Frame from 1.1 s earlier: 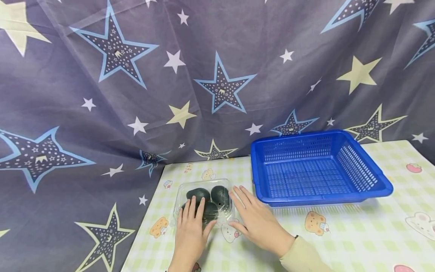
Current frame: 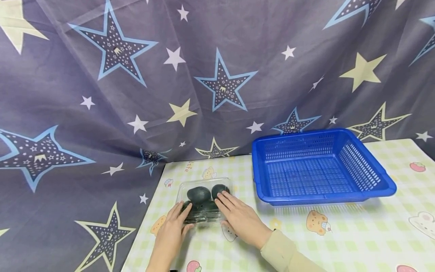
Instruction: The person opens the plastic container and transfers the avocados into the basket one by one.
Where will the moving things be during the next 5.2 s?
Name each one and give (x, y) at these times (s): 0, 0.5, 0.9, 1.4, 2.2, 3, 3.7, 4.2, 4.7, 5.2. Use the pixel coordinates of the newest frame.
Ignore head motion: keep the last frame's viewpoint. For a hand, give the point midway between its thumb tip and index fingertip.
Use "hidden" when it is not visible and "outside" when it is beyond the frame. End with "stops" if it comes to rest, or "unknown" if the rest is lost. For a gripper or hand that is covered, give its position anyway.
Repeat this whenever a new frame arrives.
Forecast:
clear plastic clamshell container: (203, 200) (203, 200) (203, 200) (202, 202) (203, 200) (203, 197) (202, 192) (200, 190) (200, 187) (201, 185)
left hand: (188, 213) (188, 213) (187, 215) (184, 214) (180, 212) (179, 204) (173, 192) (166, 189) (164, 181) (162, 176)
right hand: (213, 210) (215, 207) (213, 205) (207, 203) (210, 207) (209, 201) (214, 187) (214, 180) (215, 176) (218, 169)

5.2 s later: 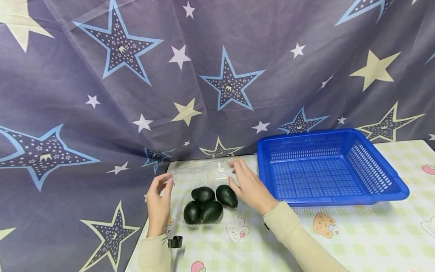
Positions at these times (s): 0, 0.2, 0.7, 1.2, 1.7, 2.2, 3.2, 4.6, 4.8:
left hand: (167, 176) (165, 173) (172, 172) (174, 170) (177, 171) (179, 176) (180, 190) (178, 197) (178, 197)
right hand: (223, 170) (223, 168) (226, 168) (228, 171) (228, 171) (229, 173) (227, 193) (218, 195) (217, 195)

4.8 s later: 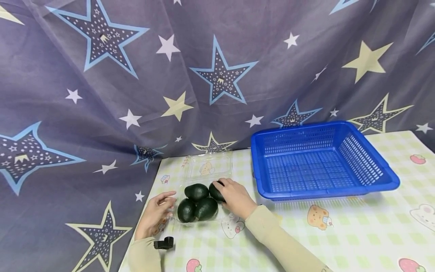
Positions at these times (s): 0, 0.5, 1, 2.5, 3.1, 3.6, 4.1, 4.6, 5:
dark green avocado: (218, 191) (217, 190) (216, 187) (255, 168) (269, 168) (276, 171) (277, 176) (279, 181) (281, 183)
right hand: (211, 191) (210, 192) (210, 187) (247, 166) (261, 165) (267, 168) (267, 173) (268, 173) (258, 165)

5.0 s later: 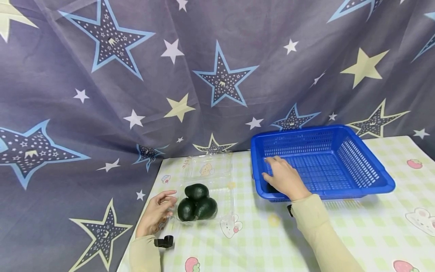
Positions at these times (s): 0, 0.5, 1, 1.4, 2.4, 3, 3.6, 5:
dark green avocado: (206, 209) (206, 209) (206, 209) (206, 209) (205, 208) (205, 209) (206, 208) (232, 179)
right hand: (258, 166) (236, 170) (221, 182) (212, 191) (198, 202) (197, 205) (196, 207) (220, 177)

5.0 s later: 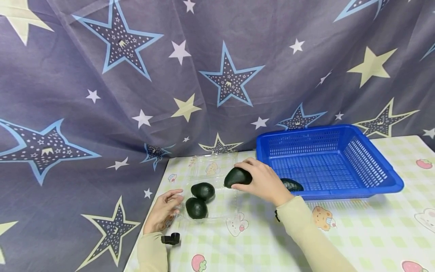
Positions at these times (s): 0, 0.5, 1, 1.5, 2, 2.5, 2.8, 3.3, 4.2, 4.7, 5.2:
dark green avocado: (238, 178) (253, 171) (264, 167) (272, 165) (278, 164) (280, 167) (281, 168) (278, 167) (283, 169) stops
right hand: (226, 176) (242, 169) (253, 165) (262, 162) (267, 161) (271, 164) (273, 164) (274, 168) (258, 163) (240, 166) (224, 173)

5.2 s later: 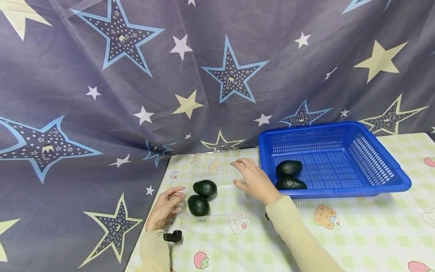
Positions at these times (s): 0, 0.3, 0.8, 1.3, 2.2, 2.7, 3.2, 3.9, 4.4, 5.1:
dark green avocado: (205, 189) (205, 189) (205, 189) (204, 190) (204, 192) (206, 187) (214, 183) (235, 174) (246, 170) (275, 165)
right hand: (226, 171) (216, 177) (205, 184) (200, 191) (199, 192) (201, 187) (209, 183) (229, 175) (241, 170) (267, 164)

